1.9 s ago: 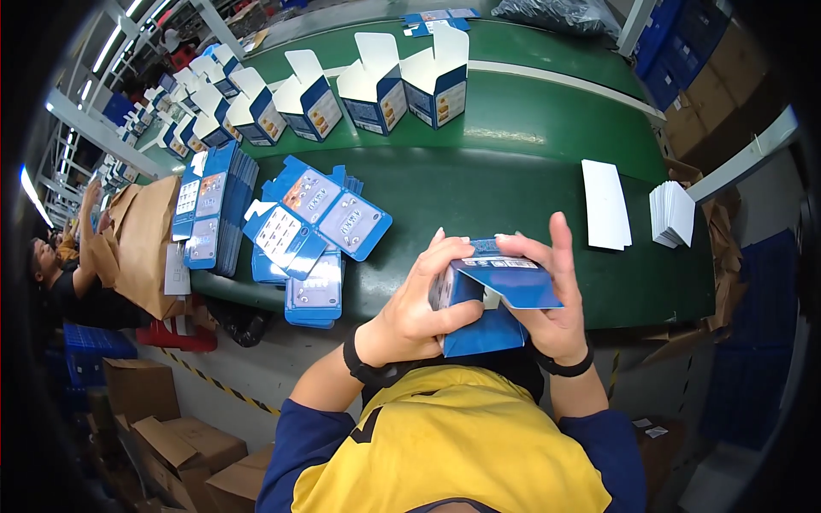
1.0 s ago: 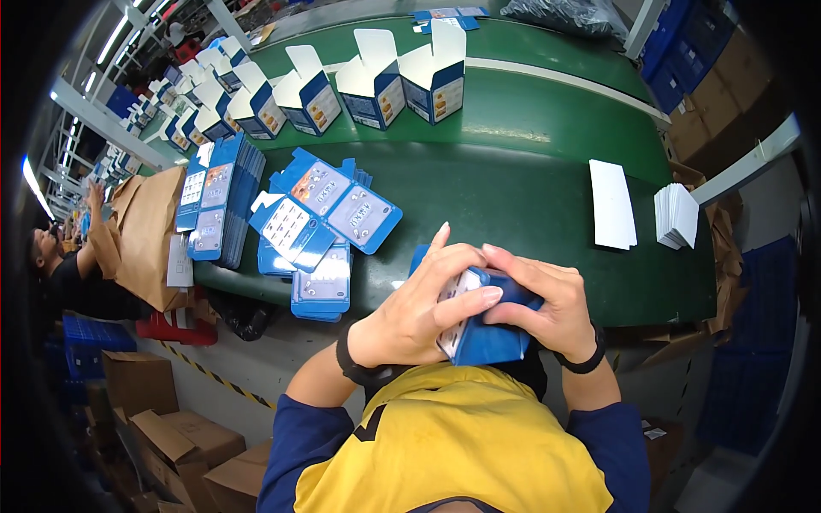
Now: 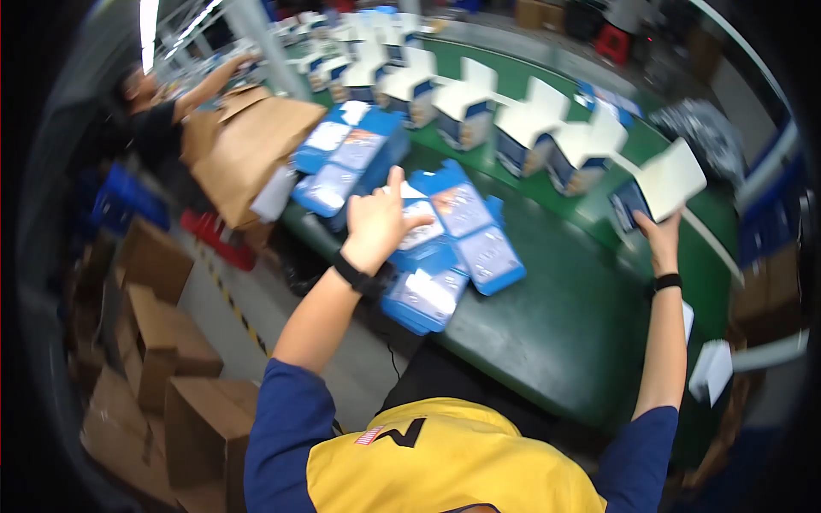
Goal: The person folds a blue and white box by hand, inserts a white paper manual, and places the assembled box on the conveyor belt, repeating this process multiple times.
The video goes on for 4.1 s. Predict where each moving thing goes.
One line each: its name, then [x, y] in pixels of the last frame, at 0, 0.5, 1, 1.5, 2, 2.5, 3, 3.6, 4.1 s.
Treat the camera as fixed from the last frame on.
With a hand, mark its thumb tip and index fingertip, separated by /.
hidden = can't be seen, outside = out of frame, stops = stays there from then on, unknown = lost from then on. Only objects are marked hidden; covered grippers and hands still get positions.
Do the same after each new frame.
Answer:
blue and white box: [455, 231] [485, 233] [548, 364] [627, 355] [613, 384] [602, 389] [598, 393] [622, 413] [649, 309]
left hand: [431, 225]/[401, 171] [447, 223]/[402, 154] [541, 339]/[538, 270] [559, 417]/[600, 329] [553, 395]/[587, 366] [552, 405]/[571, 388] [559, 405]/[601, 389] [588, 409]/[630, 344] [532, 363]/[583, 334]
right hand: [636, 215]/[667, 192] [588, 281]/[600, 244] [543, 379]/[550, 354] [547, 388]/[654, 328] [589, 399]/[645, 343] [587, 402]/[616, 368] [578, 392]/[609, 345] [675, 400]/[661, 333] [607, 352]/[666, 299]

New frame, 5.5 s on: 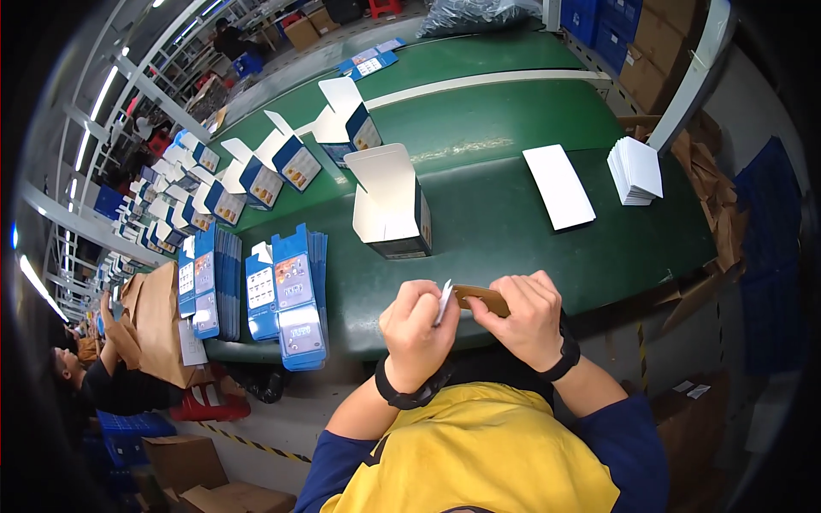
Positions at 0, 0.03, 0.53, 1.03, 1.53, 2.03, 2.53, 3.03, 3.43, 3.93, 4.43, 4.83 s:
white cardboard insert: [467, 299] [467, 299] [496, 291] [500, 285] [500, 280] [506, 284] [511, 258] [501, 263] [506, 318] [505, 304] [487, 326] [475, 311]
white paper manual: [640, 167] [640, 167] [640, 167] [645, 167] [640, 165] [645, 165] [531, 283] [518, 277] hidden hidden hidden hidden
left hand: [455, 298]/[439, 310] [455, 301]/[440, 316] [477, 302]/[488, 273] [454, 303]/[480, 287] [469, 284]/[477, 269] [476, 289]/[485, 274] [476, 270]/[479, 252] [489, 297]/[474, 266] [483, 341]/[493, 338] [491, 319]/[497, 315] [470, 330]/[489, 344] [455, 327]/[464, 329]
right hand: [480, 299]/[501, 293] [480, 297]/[499, 289] [510, 286]/[504, 253] [643, 190]/[650, 157] [659, 201]/[655, 192] [667, 185]/[666, 175] [568, 275]/[558, 256] [547, 267]/[542, 247] [530, 309]/[525, 263] [512, 298]/[496, 253] [488, 352]/[429, 294] [463, 357]/[448, 276]

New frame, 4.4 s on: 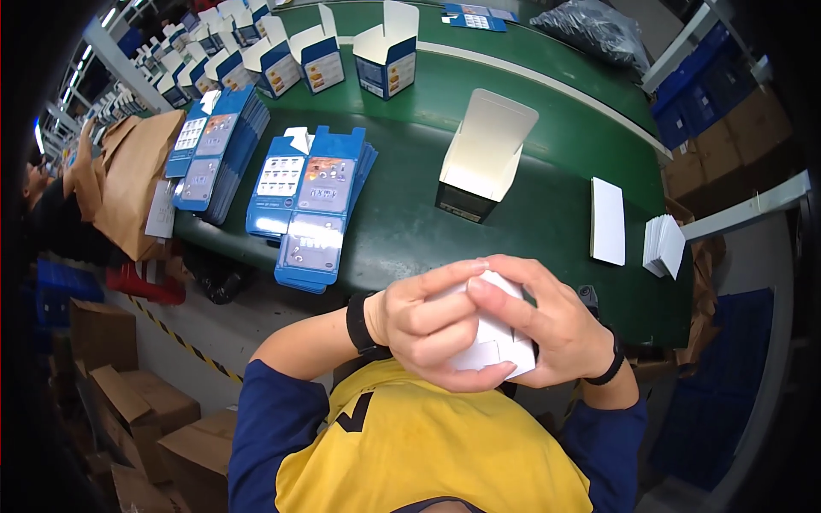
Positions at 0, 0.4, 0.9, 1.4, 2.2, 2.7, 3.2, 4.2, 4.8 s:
blue and white box: [482, 163] [482, 163] [482, 163] [474, 162] [463, 228] [482, 226] [487, 231] [490, 231] [496, 235]
white cardboard insert: [491, 328] [478, 307] [472, 303] [500, 109] [491, 171] [490, 222] [474, 241] stops
left hand: [486, 333]/[506, 361] [472, 322]/[493, 338] [468, 309]/[491, 329] [473, 205]/[453, 108] [463, 248]/[457, 152] [462, 268]/[460, 165] [466, 279]/[465, 179] stops
right hand: [489, 361]/[473, 284] [469, 360]/[501, 274] [468, 350]/[477, 278] [523, 115]/[515, 59] [491, 227]/[518, 130] [495, 263]/[477, 209] [480, 275]/[456, 229] [472, 286]/[466, 237] [452, 297]/[466, 263]

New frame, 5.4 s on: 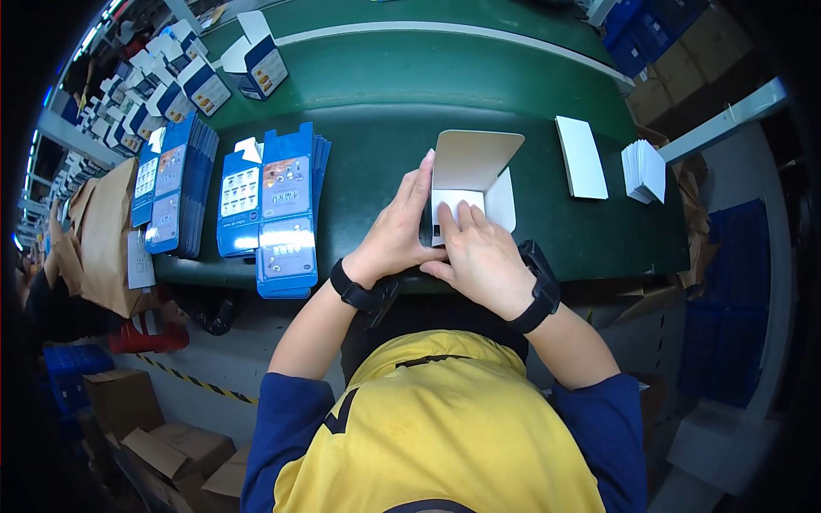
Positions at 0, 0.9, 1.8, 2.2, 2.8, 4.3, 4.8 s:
blue and white box: [472, 192] [479, 204] [474, 198] [479, 197] [481, 196] [477, 208] [485, 212]
white cardboard insert: [457, 212] [459, 217] hidden hidden hidden hidden [473, 228]
left hand: [449, 244]/[432, 149] [464, 263]/[435, 160] [466, 258]/[431, 160] [469, 258]/[435, 158] [472, 262]/[439, 160] [461, 272]/[445, 184] [461, 268]/[446, 181]
right hand: [429, 264]/[446, 212] [474, 229]/[463, 216] [466, 227]/[455, 202] [471, 215]/[456, 198] [480, 219]/[468, 214] [470, 234]/[469, 232] [541, 221]/[526, 155]

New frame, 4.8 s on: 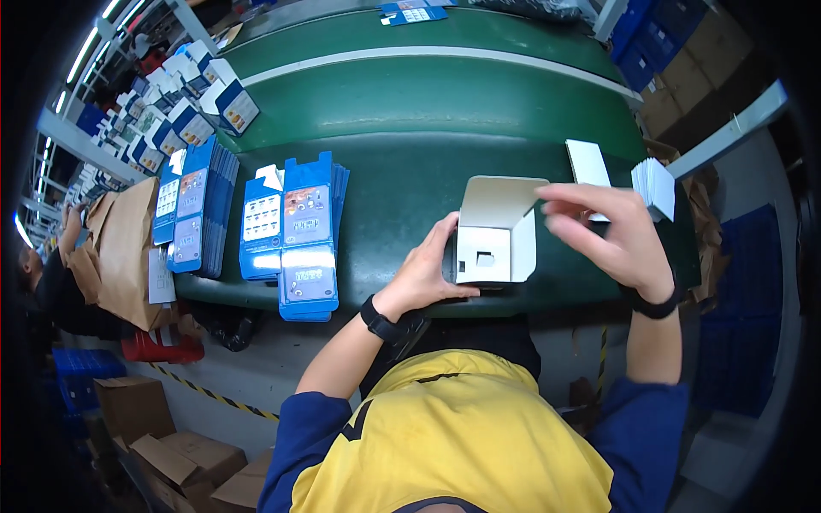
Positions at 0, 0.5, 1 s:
blue and white box: [495, 240] [471, 71] [444, 63]
white cardboard insert: [484, 255] [466, 85] hidden
left hand: [473, 293]/[458, 211] [363, 270]/[311, 211] [291, 245]/[246, 205]
right hand: [546, 249]/[532, 188] [475, 118]/[490, 64] [418, 156]/[445, 117]

